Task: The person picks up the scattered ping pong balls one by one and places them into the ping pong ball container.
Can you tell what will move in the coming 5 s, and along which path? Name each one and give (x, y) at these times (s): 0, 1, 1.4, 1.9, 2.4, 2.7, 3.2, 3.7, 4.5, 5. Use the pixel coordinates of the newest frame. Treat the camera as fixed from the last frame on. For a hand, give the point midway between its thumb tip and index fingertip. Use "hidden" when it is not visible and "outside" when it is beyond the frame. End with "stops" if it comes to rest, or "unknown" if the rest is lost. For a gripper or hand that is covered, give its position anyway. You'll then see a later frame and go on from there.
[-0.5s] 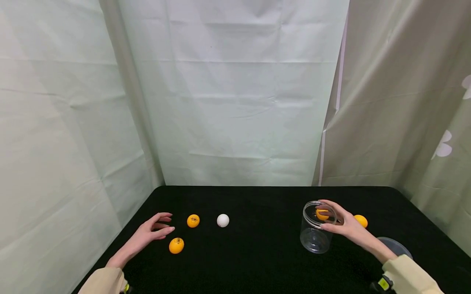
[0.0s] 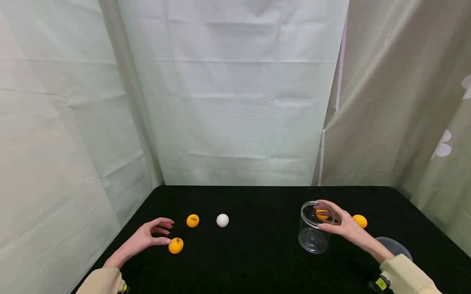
clear plastic jar: (316, 227) (309, 227) (306, 227) (303, 227) (300, 227) (297, 227) (294, 227) (292, 229) (289, 229) (288, 230)
orange ping pong ball: (176, 246) (176, 246) (176, 245) (176, 245) (176, 244) (176, 244) (178, 243) (181, 240) (191, 231) (199, 227)
left hand: (162, 230) (167, 238) (168, 242) (168, 243) (168, 243) (168, 244) (170, 241) (173, 238) (184, 229) (192, 225)
right hand: (314, 213) (305, 213) (302, 212) (300, 212) (295, 213) (292, 214) (290, 213) (287, 214) stops

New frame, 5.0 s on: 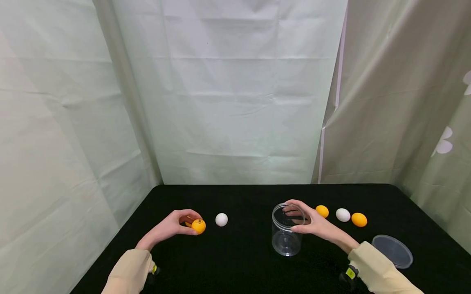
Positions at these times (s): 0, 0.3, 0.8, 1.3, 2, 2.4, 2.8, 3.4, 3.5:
orange ping pong ball: (198, 227) (202, 225) (207, 222) (213, 220) (220, 216) (224, 212) (227, 209) (231, 208) (233, 208)
left hand: (190, 225) (194, 223) (199, 221) (206, 218) (212, 215) (216, 211) (218, 208) (224, 207) (225, 207)

